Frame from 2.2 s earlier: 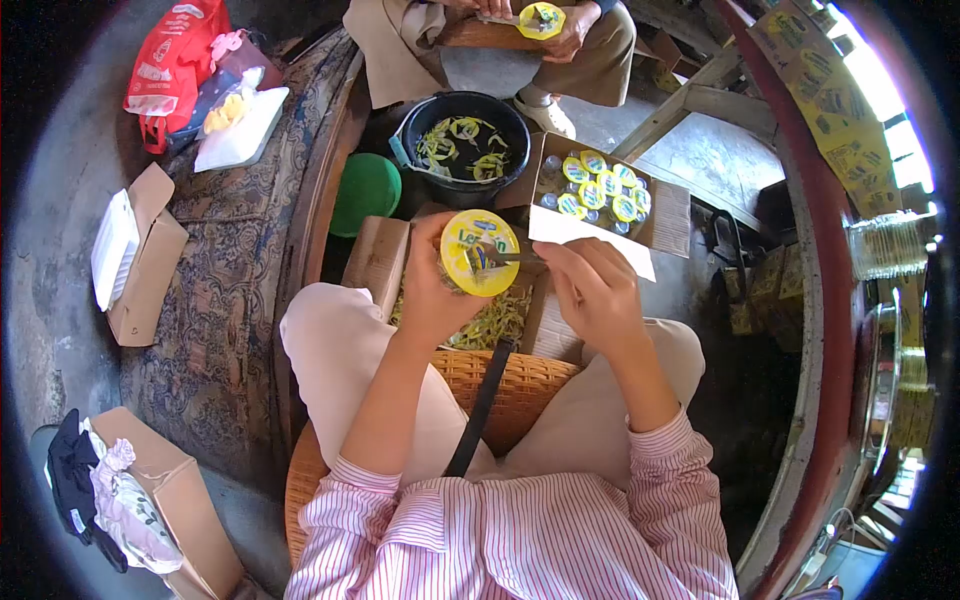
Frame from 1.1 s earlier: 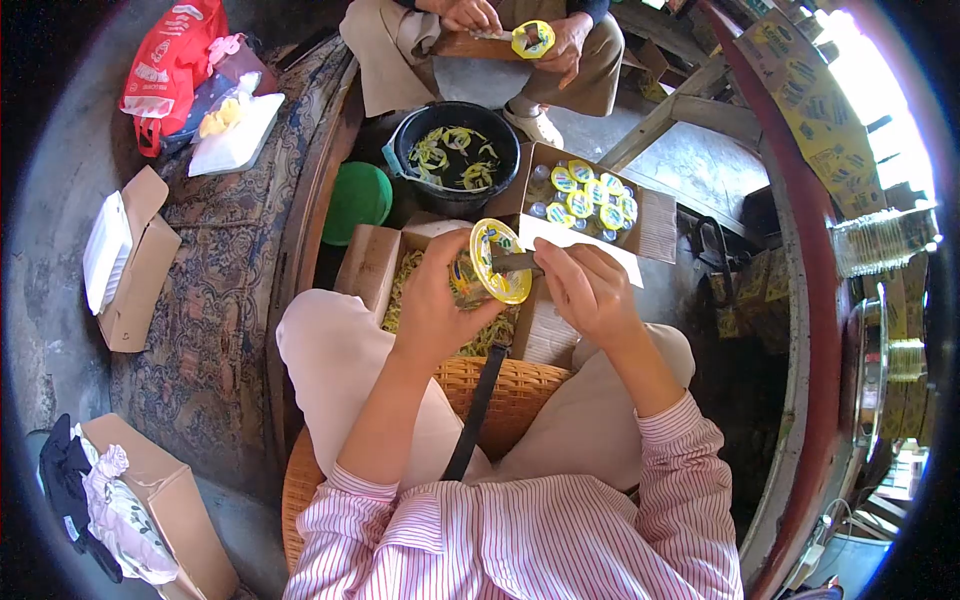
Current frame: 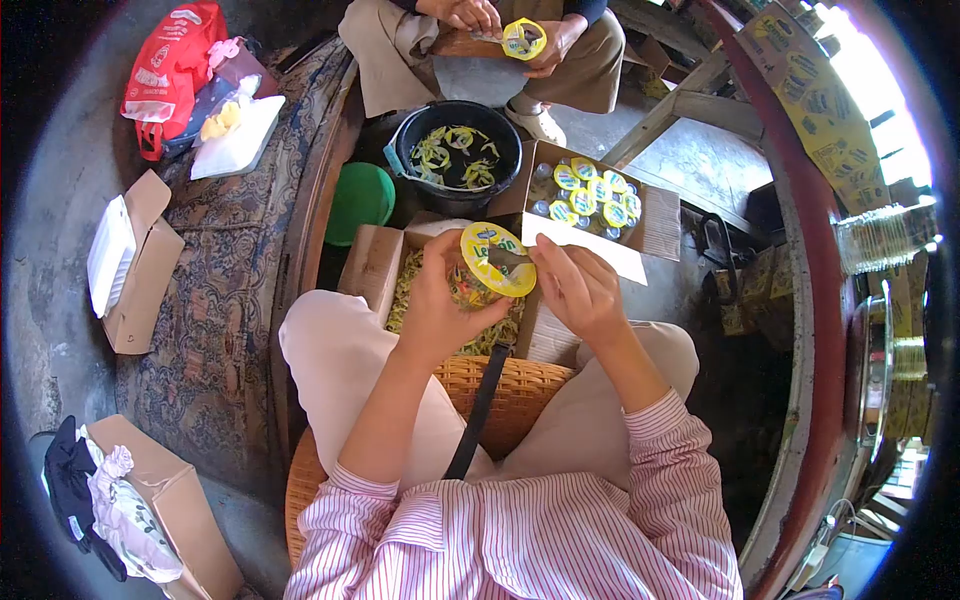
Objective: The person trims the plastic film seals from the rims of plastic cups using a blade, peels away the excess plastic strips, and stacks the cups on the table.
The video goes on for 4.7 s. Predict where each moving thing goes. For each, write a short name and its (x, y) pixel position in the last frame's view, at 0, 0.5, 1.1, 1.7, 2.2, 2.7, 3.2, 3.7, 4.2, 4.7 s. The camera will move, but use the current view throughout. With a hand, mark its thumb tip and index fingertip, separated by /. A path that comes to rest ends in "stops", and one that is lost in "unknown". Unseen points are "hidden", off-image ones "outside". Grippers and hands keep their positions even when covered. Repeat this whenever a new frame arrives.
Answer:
clear plastic cup with yellow rim: (489, 265) (499, 277) (508, 286) (518, 288) (502, 285) (505, 282) (511, 299) (503, 275) (510, 287) (512, 295)
small metal blade: (514, 259) (524, 273) (537, 282) (555, 276) (533, 285) (537, 280) (549, 265) (536, 266) (543, 267) (548, 271)
left hand: (506, 298)/(462, 233) (516, 313)/(482, 242) (519, 326)/(500, 253) (520, 331)/(513, 253) (515, 320)/(495, 243) (519, 316)/(506, 253) (522, 350)/(522, 277) (514, 315)/(497, 247) (524, 324)/(510, 258) (520, 344)/(516, 267)
right hand: (551, 265)/(541, 233) (558, 270)/(551, 236) (565, 281)/(561, 249) (560, 283)/(557, 250) (562, 276)/(552, 242) (557, 274)/(549, 238) (552, 285)/(543, 250) (565, 271)/(554, 233) (553, 276)/(545, 237) (557, 280)/(549, 248)

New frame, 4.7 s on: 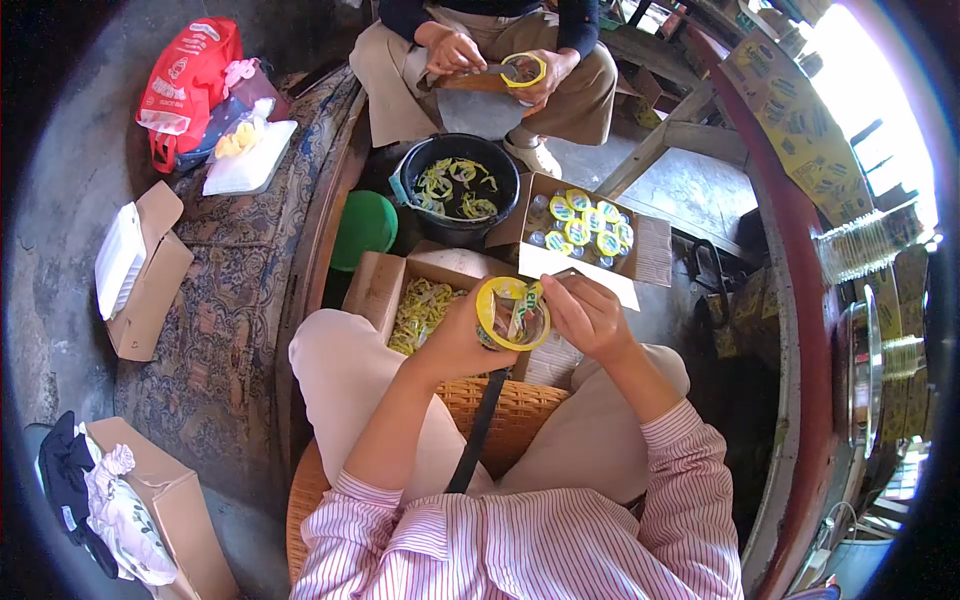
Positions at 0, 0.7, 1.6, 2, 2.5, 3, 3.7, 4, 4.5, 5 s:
clear plastic cup with yellow rim: (511, 315) (507, 314) (474, 294) (476, 294) (477, 286) (487, 293) (493, 296) (494, 299) (506, 309) (513, 318)
small metal blade: (545, 292) (545, 288) hidden hidden (556, 283) (511, 278) (514, 282) (515, 288) (530, 297) (543, 291)
left hand: (519, 360)/(516, 289) (511, 358)/(510, 288) (485, 327)/(464, 264) (493, 328)/(468, 259) (491, 317)/(469, 266) (499, 326)/(473, 271) (503, 327)/(477, 272) (506, 331)/(484, 276) (516, 346)/(501, 282) (518, 361)/(514, 286)
right hand: (553, 301)/(545, 271) (555, 299)/(550, 275) (540, 339)/(525, 315) (532, 348)/(516, 318) (570, 302)/(566, 285) (540, 297)/(532, 281) (537, 302)/(533, 286) (537, 306)/(532, 288) (542, 296)/(545, 269) (549, 294)/(555, 280)

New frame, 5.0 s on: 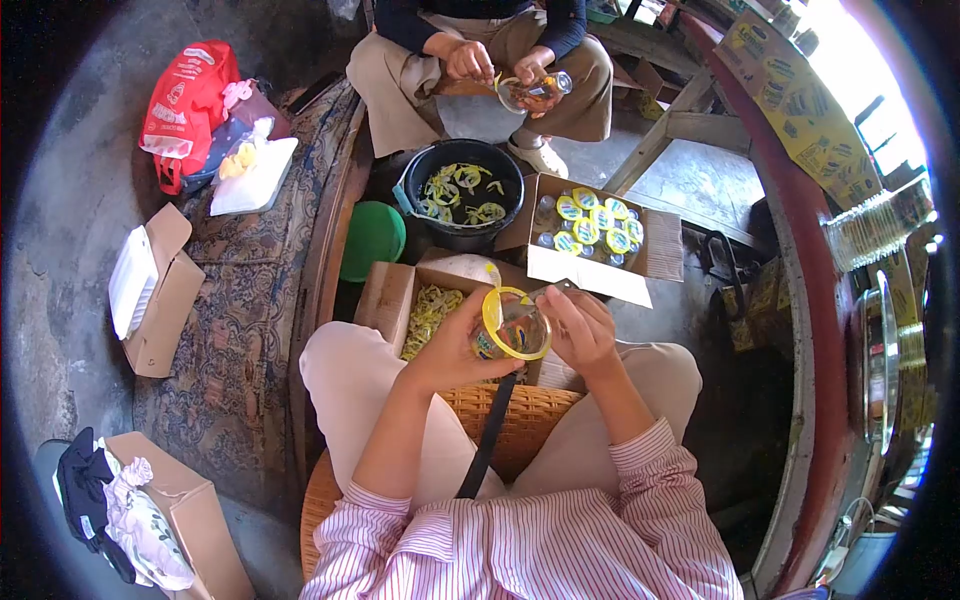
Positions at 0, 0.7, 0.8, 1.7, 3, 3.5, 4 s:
left hand: (519, 368)/(512, 293) (508, 359)/(510, 293) (508, 360)/(510, 294) (503, 355)/(502, 289) (519, 355)/(504, 291) (523, 369)/(515, 306) (515, 378)/(516, 308)

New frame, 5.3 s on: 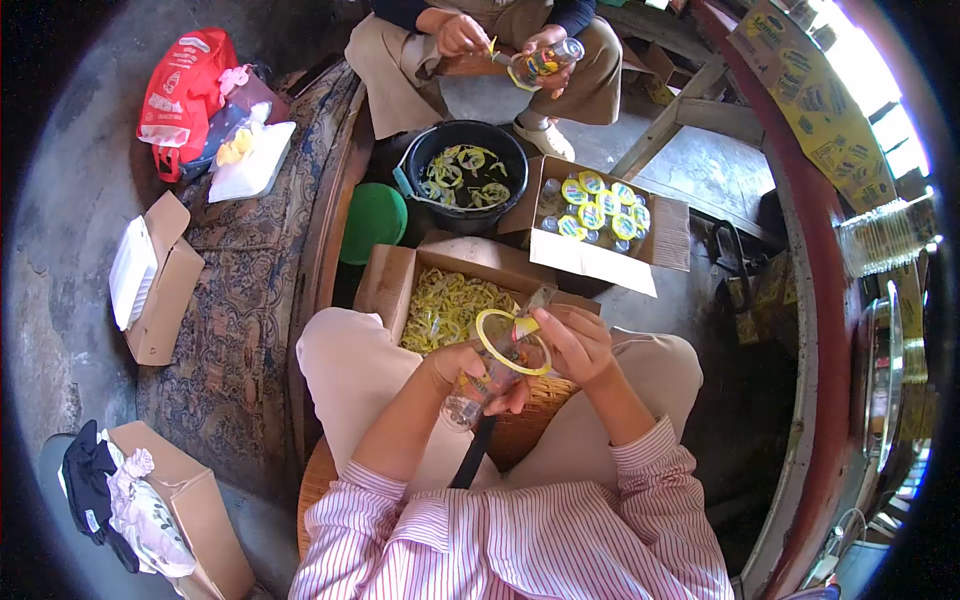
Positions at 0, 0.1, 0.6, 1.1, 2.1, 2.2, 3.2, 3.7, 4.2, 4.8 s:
clear plastic cup with yellow rim: (497, 363) (498, 360) (471, 341) (477, 307) (468, 262) (465, 261) (448, 256) (455, 259) (452, 263) (446, 241)
small metal blade: (534, 306) (540, 302) (523, 286) (527, 289) (534, 295) (535, 295) (529, 269) (528, 267) (540, 268) (542, 343)
left hand: (472, 372)/(531, 377) (472, 368)/(531, 372) (456, 381)/(501, 329) (474, 349)/(484, 281) (513, 297)/(439, 249) (503, 296)/(436, 249) (480, 269)/(428, 238) (486, 275)/(436, 240) (483, 274)/(429, 240) (493, 265)/(424, 231)
right hand: (535, 339)/(536, 312) (535, 340)/(533, 317) (557, 296)/(545, 280) (541, 330)/(525, 312) (531, 303)/(552, 252) (531, 304)/(552, 252) (546, 287)/(548, 245) (546, 284)/(548, 246) (549, 284)/(551, 239) (532, 341)/(539, 238)

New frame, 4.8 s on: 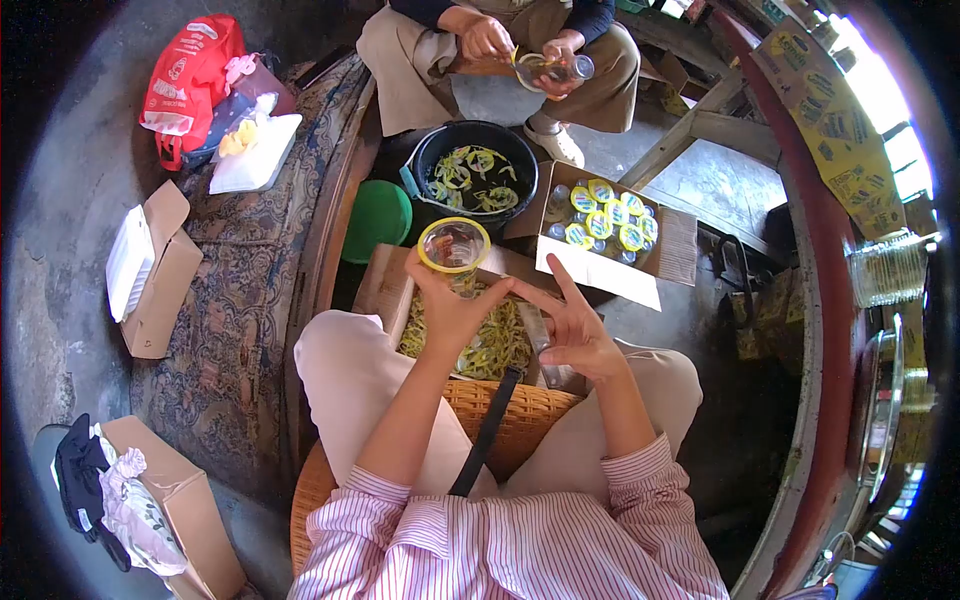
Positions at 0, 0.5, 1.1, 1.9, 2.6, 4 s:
clear plastic cup with yellow rim: (454, 250) (457, 249) (463, 250) (413, 249) (450, 250) (471, 165)
small metal blade: (549, 364) (549, 364) (549, 364) (540, 342) (535, 328) (542, 320)
left hand: (503, 278)/(432, 238) (506, 282)/(435, 237) (507, 280)/(434, 234) (446, 266)/(393, 237) (474, 271)/(438, 235) (471, 177)/(456, 181)
right hand: (540, 361)/(552, 253) (546, 347)/(554, 252) (540, 348)/(549, 257) (502, 350)/(510, 316) (533, 337)/(545, 296) (536, 325)/(549, 302)

